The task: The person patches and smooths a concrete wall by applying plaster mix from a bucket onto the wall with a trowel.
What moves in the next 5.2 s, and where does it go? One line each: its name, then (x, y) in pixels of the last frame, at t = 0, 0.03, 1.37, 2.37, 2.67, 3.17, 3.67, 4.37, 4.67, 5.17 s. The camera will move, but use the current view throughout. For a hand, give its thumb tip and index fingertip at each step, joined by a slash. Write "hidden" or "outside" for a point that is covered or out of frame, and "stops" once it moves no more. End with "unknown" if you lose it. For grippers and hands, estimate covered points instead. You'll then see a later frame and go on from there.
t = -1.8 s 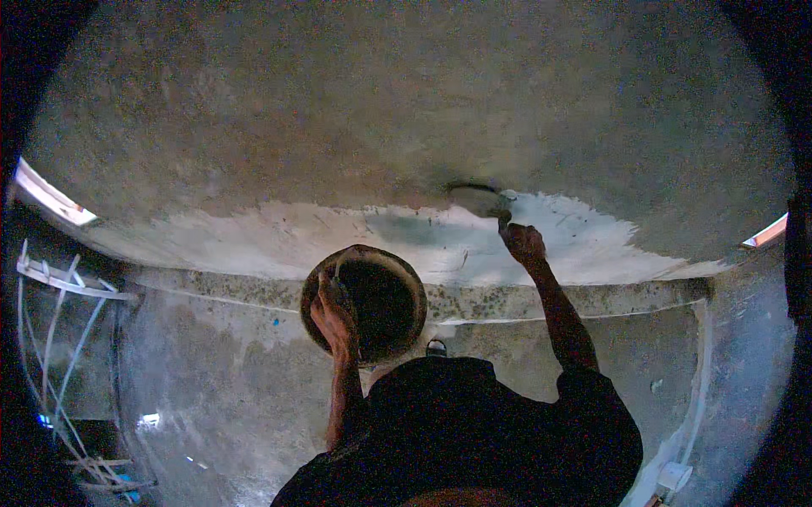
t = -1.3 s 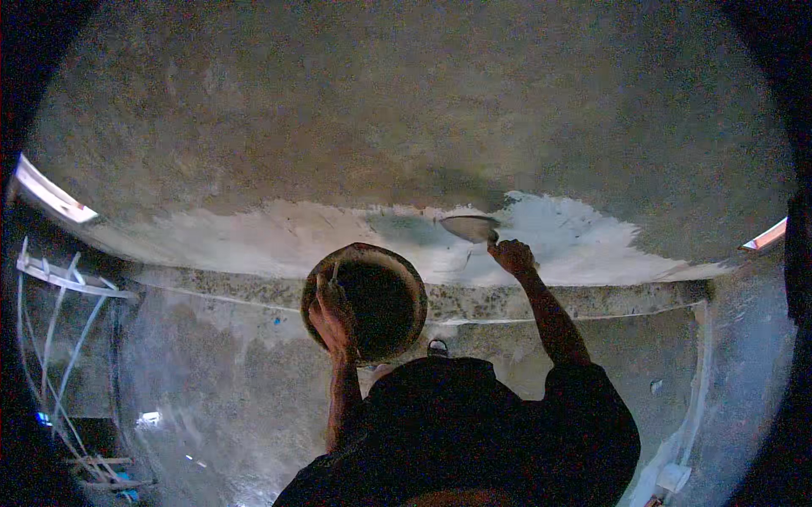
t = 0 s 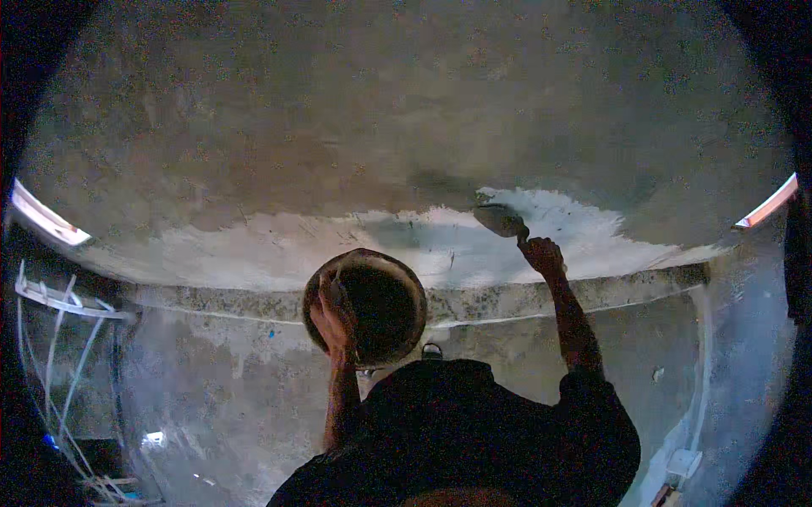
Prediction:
round plaster bucket: (365, 308) (365, 310) (332, 289) (249, 291) (280, 287) (329, 278) (368, 284) (370, 290) (371, 295) (365, 295)
pointed metal trowel: (502, 221) (502, 217) (372, 287) (287, 312) (305, 277) (374, 272) (490, 216) (502, 213) (500, 206) (491, 215)
left hand: (322, 288)/(325, 275) (322, 288)/(325, 276) (291, 280)/(295, 275) (233, 290)/(250, 293) (237, 285)/(262, 279) (271, 273)/(290, 259) (314, 278)/(314, 266) (324, 286)/(322, 271) (314, 285)/(325, 273) (312, 282)/(325, 271)
right hand: (524, 246)/(528, 237) (524, 244)/(527, 235) (395, 282)/(389, 278) (297, 315)/(300, 323) (338, 308)/(341, 305) (412, 300)/(413, 286) (511, 255)/(515, 248) (522, 236)/(521, 232) (527, 235)/(525, 232) (520, 235)/(517, 221)

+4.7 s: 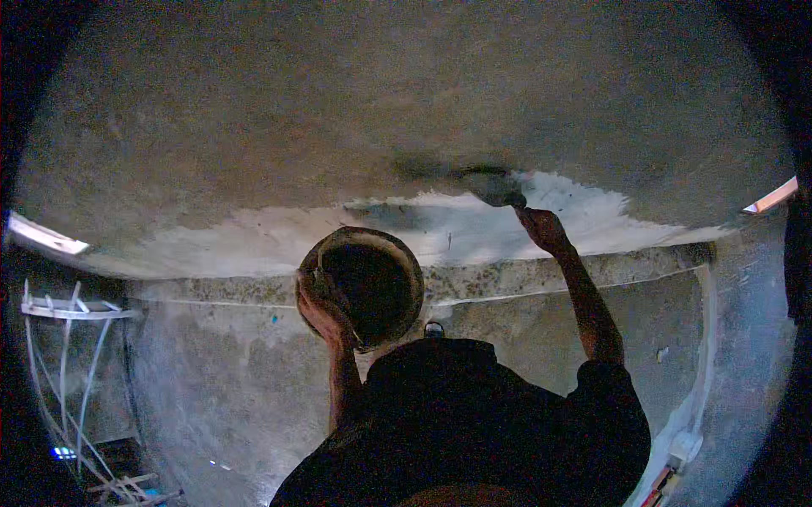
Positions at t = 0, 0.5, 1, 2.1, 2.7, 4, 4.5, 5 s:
round plaster bucket: (360, 288) (353, 289) (346, 290) (350, 288) (350, 290) (370, 295) stops
pointed metal trowel: (495, 188) (486, 196) (482, 203) (494, 187) (472, 194) (511, 194) (484, 191) (488, 184)
left hand: (302, 282)/(313, 268) (298, 281)/(312, 267) (302, 283)/(301, 266) (304, 276)/(302, 263) (306, 274)/(303, 261) (311, 267)/(335, 263) (319, 283)/(324, 271) (327, 282)/(329, 269)
right hand: (524, 218)/(521, 214) (517, 217)/(514, 202) (510, 221)/(509, 207) (511, 211)/(515, 206) (495, 216)/(494, 201) (527, 218)/(532, 217) (503, 217)/(509, 213) (509, 217)/(514, 213)

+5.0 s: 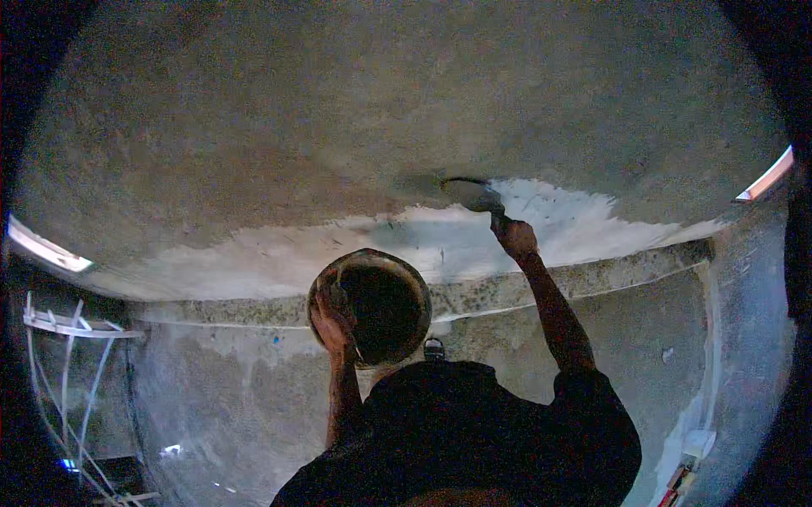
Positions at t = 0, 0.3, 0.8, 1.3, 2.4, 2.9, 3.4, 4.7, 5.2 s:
round plaster bucket: (369, 308) (377, 306) (363, 311) (331, 322) (245, 314) (230, 310) (185, 319) (151, 311) (131, 318)
pointed metal trowel: (476, 196) (495, 221) (465, 261) (362, 333) (298, 320) (269, 321) (233, 333) (202, 318) (177, 309)
left hand: (322, 294)/(324, 283) (328, 289)/(333, 277) (327, 311)/(318, 295) (326, 320)/(318, 301) (229, 303)/(228, 300) (217, 296)/(223, 293) (180, 304)/(190, 309) (141, 297)/(153, 302) (123, 300)/(129, 302)
right hand: (498, 227)/(502, 222) (510, 244)/(512, 235) (478, 306)/(485, 293) (387, 352)/(391, 338) (307, 323)/(306, 331) (268, 328)/(277, 321) (231, 342)/(240, 325) (204, 325)/(214, 312) (180, 310)/(181, 308)

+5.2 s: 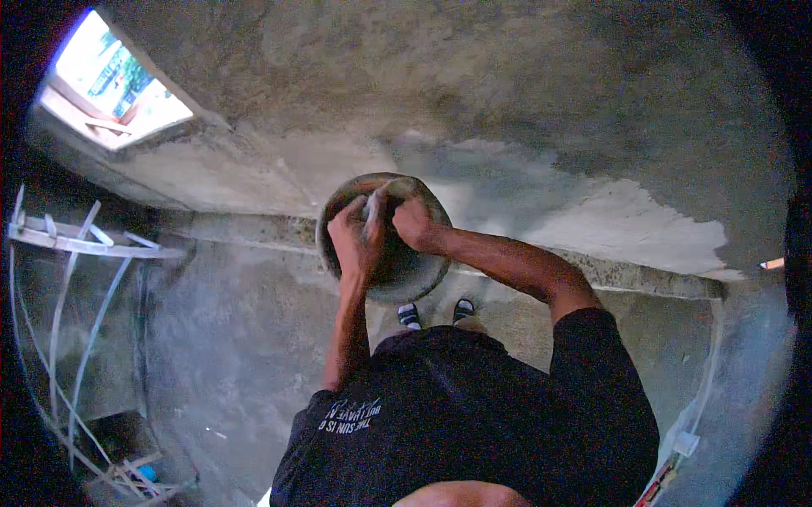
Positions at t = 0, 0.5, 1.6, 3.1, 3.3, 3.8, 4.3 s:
round plaster bucket: (384, 238) (387, 248) (374, 232) (438, 224) (440, 222) (435, 241) (434, 236)
pointed metal trowel: (398, 231) (394, 244) (396, 243) (538, 194) (548, 179) (532, 170) (540, 179)
left hand: (376, 196)/(371, 203) (359, 198)/(354, 207) (372, 208)/(373, 218) (384, 196)/(401, 190) (385, 203)/(396, 193) (376, 225)/(382, 216) (384, 218)/(387, 209)
right hand: (407, 234)/(409, 231) (408, 245)/(411, 238) (407, 249)/(407, 242) (549, 245)/(555, 232) (561, 222)/(568, 216) (555, 200)/(557, 205) (561, 207)/(563, 205)

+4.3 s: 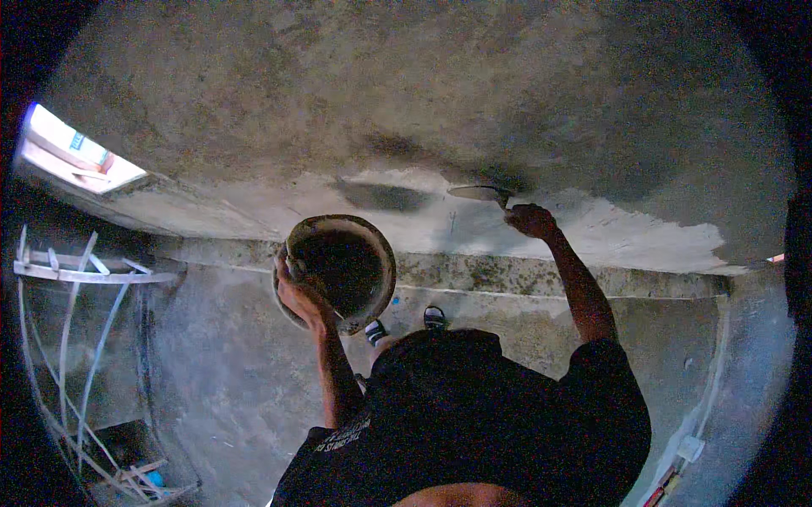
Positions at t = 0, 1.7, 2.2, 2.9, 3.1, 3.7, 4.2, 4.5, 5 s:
round plaster bucket: (335, 275) (335, 289) (348, 277) (347, 264) (347, 262) (339, 268) (350, 274) (328, 281) (337, 264)
pointed metal trowel: (482, 194) (490, 178) (473, 186) (452, 219) (410, 250) (389, 272) (375, 267) (365, 264) (348, 259)
left hand: (280, 265)/(291, 252) (282, 267)/(301, 259) (293, 253)/(310, 247) (320, 234)/(334, 239) (338, 236)/(350, 241) (331, 236)/(338, 251) (343, 246)/(351, 258) (354, 271)/(358, 281) (330, 252)/(340, 267)
right hand: (507, 224)/(513, 221) (510, 213)/(515, 207) (498, 218)/(504, 207) (471, 265)/(480, 251) (445, 289)/(454, 268) (391, 269)/(396, 267) (389, 286)/(391, 282) (391, 278)/(388, 271) (369, 289)/(380, 288)

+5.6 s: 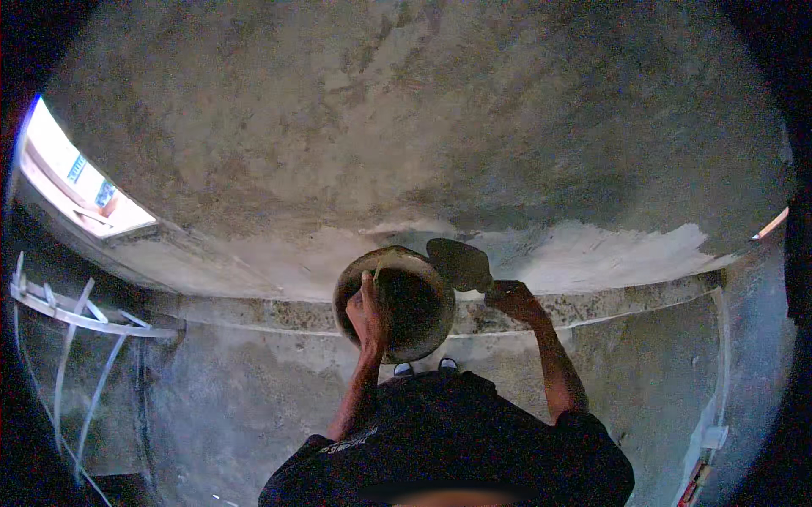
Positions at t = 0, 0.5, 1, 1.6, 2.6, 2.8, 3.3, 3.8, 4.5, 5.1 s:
round plaster bucket: (393, 304) (374, 308) (374, 318) (377, 316) (367, 315) (366, 311) (358, 304) (342, 319) (351, 302) (355, 307)
pointed metal trowel: (462, 265) (463, 254) (476, 225) (469, 229) (423, 276) (393, 311) (370, 309) (363, 306) (350, 297) (443, 272)
left hand: (364, 274)/(378, 299) (345, 278)/(362, 303) (336, 289)/(353, 313) (345, 285)/(357, 312) (337, 287)/(347, 307) (341, 286)/(349, 305) (326, 298)/(334, 301) (365, 316)/(368, 332) (312, 307)/(335, 304) (314, 294)/(330, 295)
right hand: (488, 303)/(489, 294) (488, 281)/(494, 275) (497, 251)/(506, 250) (494, 248)/(505, 240) (459, 303)/(456, 286) (416, 312)/(415, 300) (383, 308)/(386, 305) (388, 331)/(391, 332) (387, 328)/(387, 329) (471, 301)/(472, 290)

